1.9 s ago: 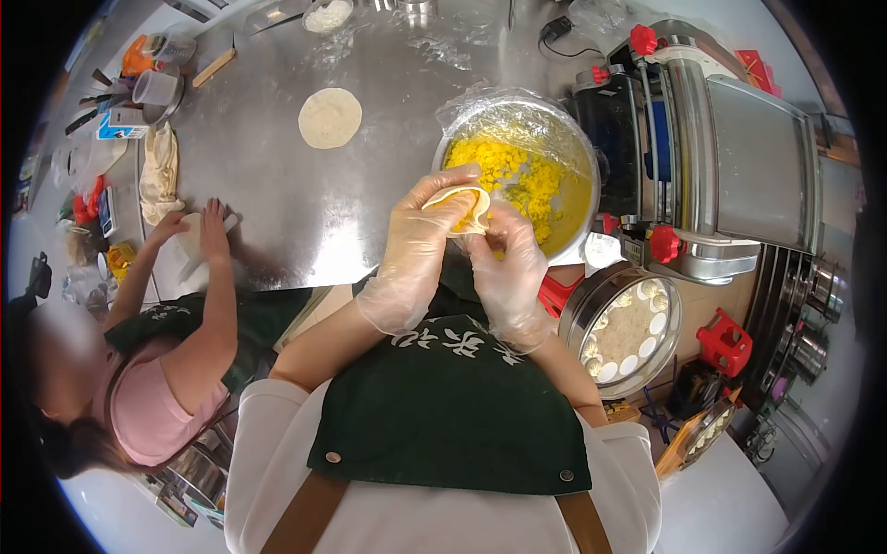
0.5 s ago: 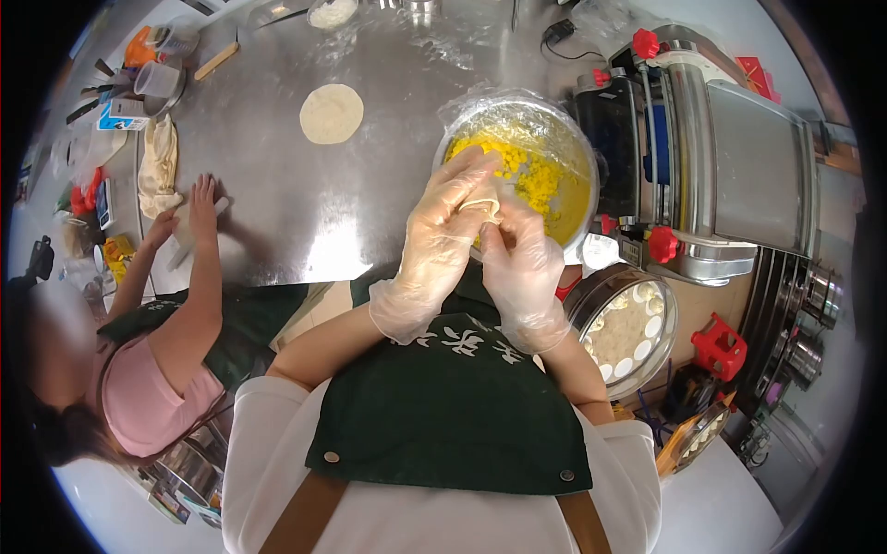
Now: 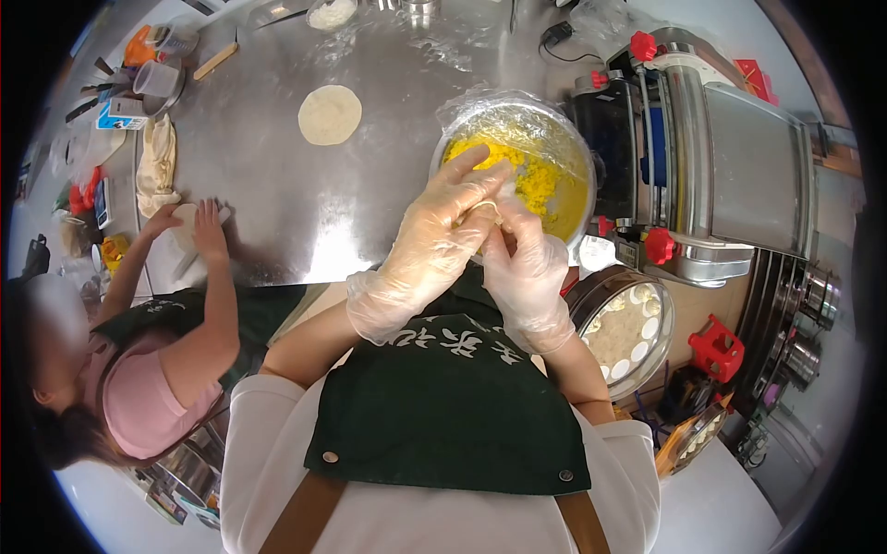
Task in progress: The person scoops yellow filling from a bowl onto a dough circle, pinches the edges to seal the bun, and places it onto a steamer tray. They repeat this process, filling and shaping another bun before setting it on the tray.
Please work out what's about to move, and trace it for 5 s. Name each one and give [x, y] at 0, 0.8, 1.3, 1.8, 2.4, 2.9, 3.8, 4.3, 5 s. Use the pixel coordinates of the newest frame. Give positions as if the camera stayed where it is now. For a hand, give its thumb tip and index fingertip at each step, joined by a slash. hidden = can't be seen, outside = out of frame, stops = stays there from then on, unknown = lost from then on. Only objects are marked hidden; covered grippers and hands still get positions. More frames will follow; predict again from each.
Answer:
pleated dough bun: [481, 215] [502, 220] [526, 276] [580, 254] [575, 291] [466, 317] [390, 241] [397, 238] [403, 241]
left hand: [492, 213]/[505, 173] [468, 163]/[523, 183] [610, 243]/[577, 257] [558, 188]/[604, 214] [583, 226]/[600, 260] [452, 276]/[502, 291] [369, 260]/[378, 217] [371, 255]/[384, 216] [366, 243]/[393, 212]
right hand: [490, 222]/[498, 204] [514, 238]/[535, 219] [552, 296]/[546, 290] [586, 271]/[600, 246] [586, 296]/[587, 289] [477, 326]/[476, 318] [410, 251]/[427, 213] [419, 243]/[422, 201] [417, 250]/[418, 215]

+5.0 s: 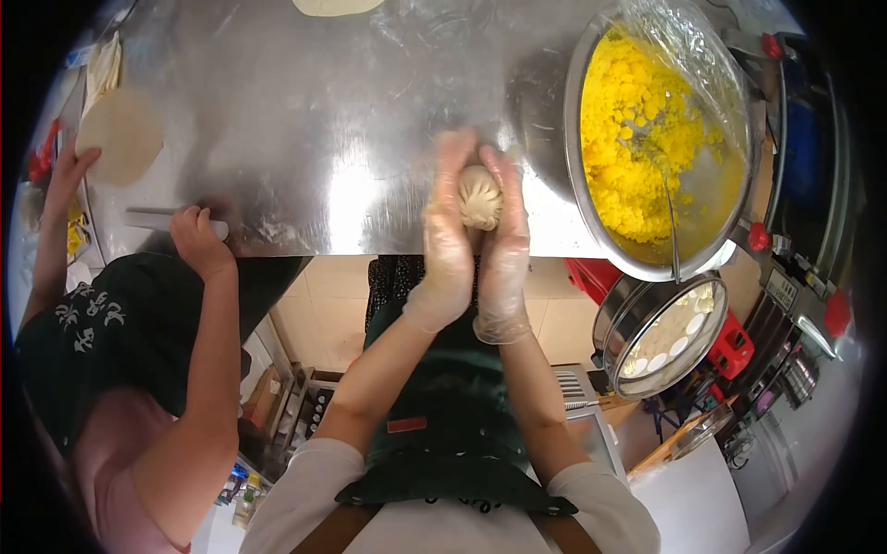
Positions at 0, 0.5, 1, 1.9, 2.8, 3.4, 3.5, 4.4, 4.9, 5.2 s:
small bit of yellow filling: hidden hidden hidden [600, 159] [604, 177] [609, 169] [609, 176] [492, 202] [491, 210] [491, 210]
left hand: [419, 206]/[461, 140] [404, 223]/[429, 146] [392, 230]/[406, 162] [385, 225]/[399, 168] [479, 233]/[438, 179] [477, 232]/[460, 197] [487, 232]/[469, 196] [487, 213]/[476, 190] [467, 222]/[443, 191] [438, 227]/[404, 173]
right hand: [530, 232]/[507, 151] [518, 221]/[521, 151] [605, 193]/[616, 160] [588, 154]/[587, 124] [606, 181]/[620, 158] [616, 174]/[625, 155] [613, 181]/[628, 161] [512, 210]/[517, 193] [639, 181]/[661, 156] [656, 189]/[672, 155]

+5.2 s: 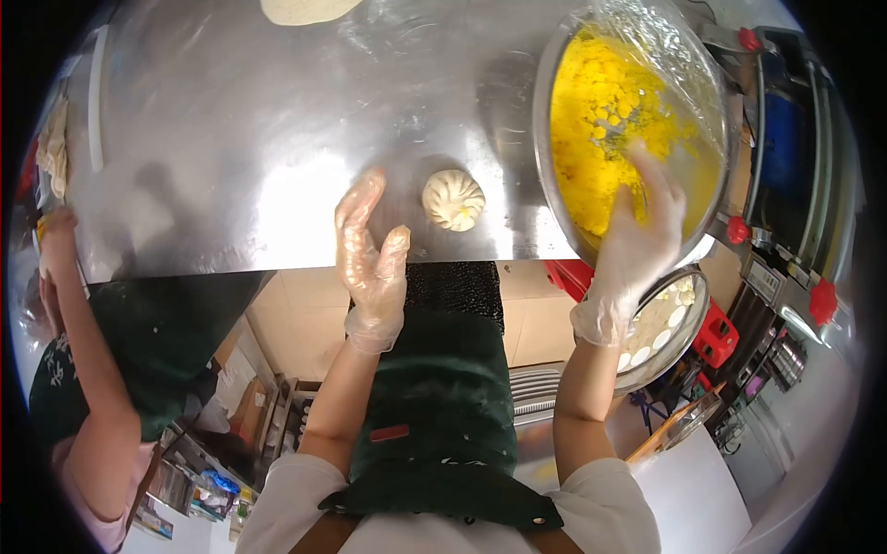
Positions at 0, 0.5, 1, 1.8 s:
left hand: [409, 237]/[373, 184] [417, 284]/[425, 141] [421, 210]/[422, 140] [399, 240]/[422, 153]
right hand: [630, 189]/[646, 153] [510, 253]/[497, 164] [502, 246]/[495, 155] [515, 203]/[493, 163]

